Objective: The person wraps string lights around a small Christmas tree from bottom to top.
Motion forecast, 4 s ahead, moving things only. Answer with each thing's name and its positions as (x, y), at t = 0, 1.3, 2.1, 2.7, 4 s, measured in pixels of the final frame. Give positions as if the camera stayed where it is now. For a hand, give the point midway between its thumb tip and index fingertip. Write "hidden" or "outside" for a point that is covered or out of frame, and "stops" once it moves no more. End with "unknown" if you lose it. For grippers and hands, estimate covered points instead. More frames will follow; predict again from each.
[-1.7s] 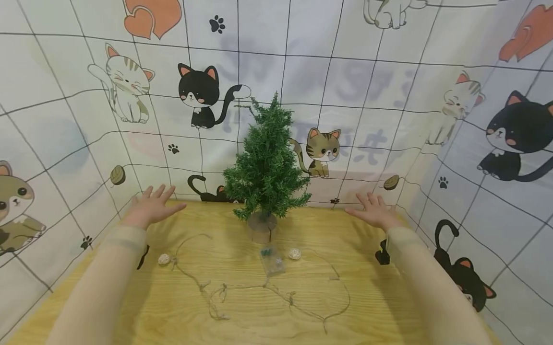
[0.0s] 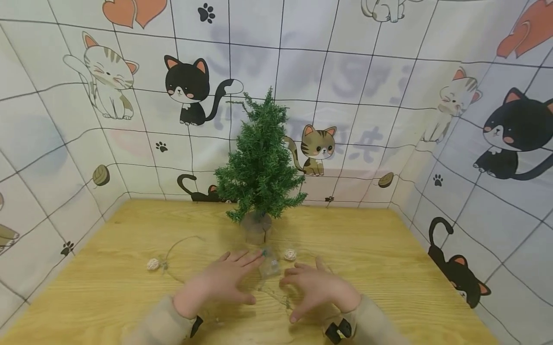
string lights with white woven balls: (262, 288) (274, 281) (251, 236) (221, 257) (242, 241)
left hand: (265, 277) (283, 292) (236, 235) (214, 260) (240, 242)
right hand: (287, 301) (286, 290) (282, 264) (291, 258) (263, 257)

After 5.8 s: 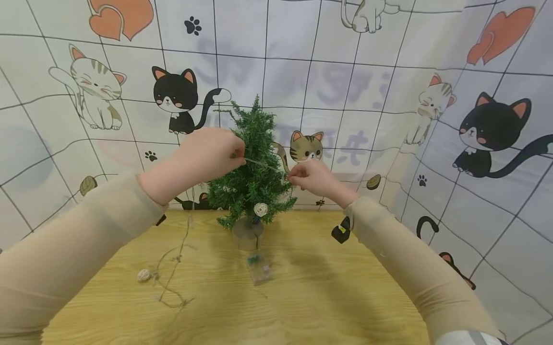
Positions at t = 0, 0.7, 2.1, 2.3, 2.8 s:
string lights with white woven balls: (251, 160) (230, 114) (228, 90) (226, 89) (224, 83)
left hand: (243, 164) (220, 114) (214, 87) (217, 86) (204, 73)
right hand: (292, 179) (288, 163) (268, 107) (270, 106) (287, 101)

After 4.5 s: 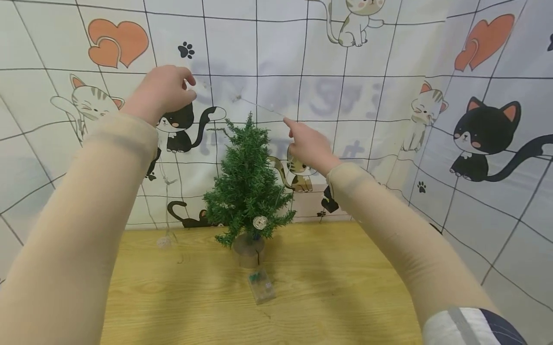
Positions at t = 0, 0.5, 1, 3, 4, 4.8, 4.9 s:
string lights with white woven balls: (232, 97) (228, 119) (220, 145) (190, 195) (175, 186) (206, 176) (211, 172)
left hand: (192, 87) (195, 109) (189, 136) (110, 184) (147, 179) (201, 163) (206, 163)
right hand: (291, 131) (292, 149) (283, 170) (288, 174) (243, 173) (217, 167) (218, 166)

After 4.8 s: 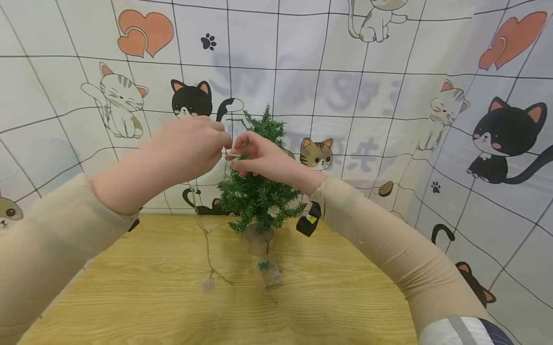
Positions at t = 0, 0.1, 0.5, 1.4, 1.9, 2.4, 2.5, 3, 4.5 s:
string lights with white woven balls: (225, 165) (230, 161) (240, 156) (243, 151) (244, 146) (243, 148) (244, 148) (252, 141) (250, 138)
left hand: (221, 152) (225, 152) (239, 154) (231, 148) (222, 141) (198, 136) (198, 133) (206, 124) (184, 127)
right hand: (235, 157) (236, 156) (241, 158) (269, 161) (277, 157) (285, 163) (286, 162) (291, 149) (306, 157)

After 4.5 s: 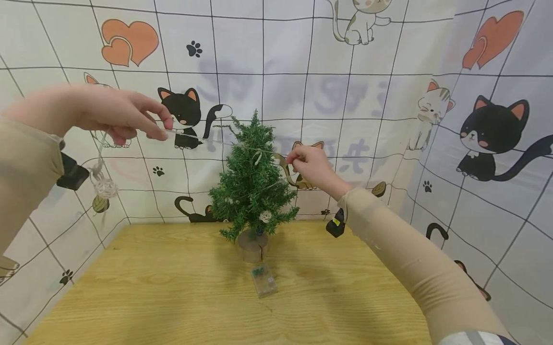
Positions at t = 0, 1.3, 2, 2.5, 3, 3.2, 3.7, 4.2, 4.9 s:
string lights with white woven balls: (237, 144) (273, 116) (265, 143) (254, 167) (253, 176) (253, 176) (245, 177) (241, 177) (234, 171)
left hand: (168, 134) (212, 61) (215, 109) unknown
right hand: (295, 161) (302, 161) (304, 163) (292, 169) (287, 174) (289, 177) (286, 178) (286, 181) (287, 172)

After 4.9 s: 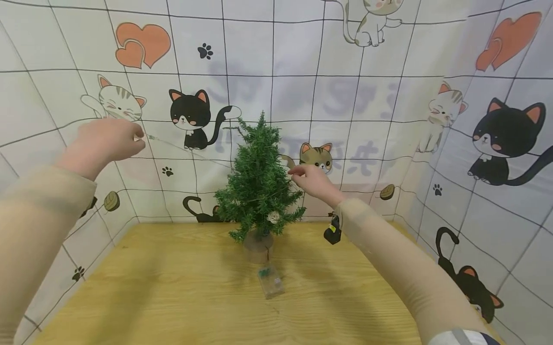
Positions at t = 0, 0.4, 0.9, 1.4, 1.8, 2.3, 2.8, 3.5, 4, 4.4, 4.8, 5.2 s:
string lights with white woven balls: (240, 172) (232, 168) (242, 179) (260, 172) (260, 165) (271, 159) (277, 161) (276, 159) (274, 161) (276, 162) (269, 161) (263, 163)
left hand: (143, 141) (155, 147) (216, 166) (260, 144) (248, 108) (258, 90) (265, 92) (255, 89) (258, 84) (264, 80) (264, 71) (259, 69)
right hand: (294, 174) (288, 156) (259, 148) (255, 145) (269, 142) (285, 134) (308, 131) (296, 135) (296, 136) (300, 136) (297, 136) (290, 133)

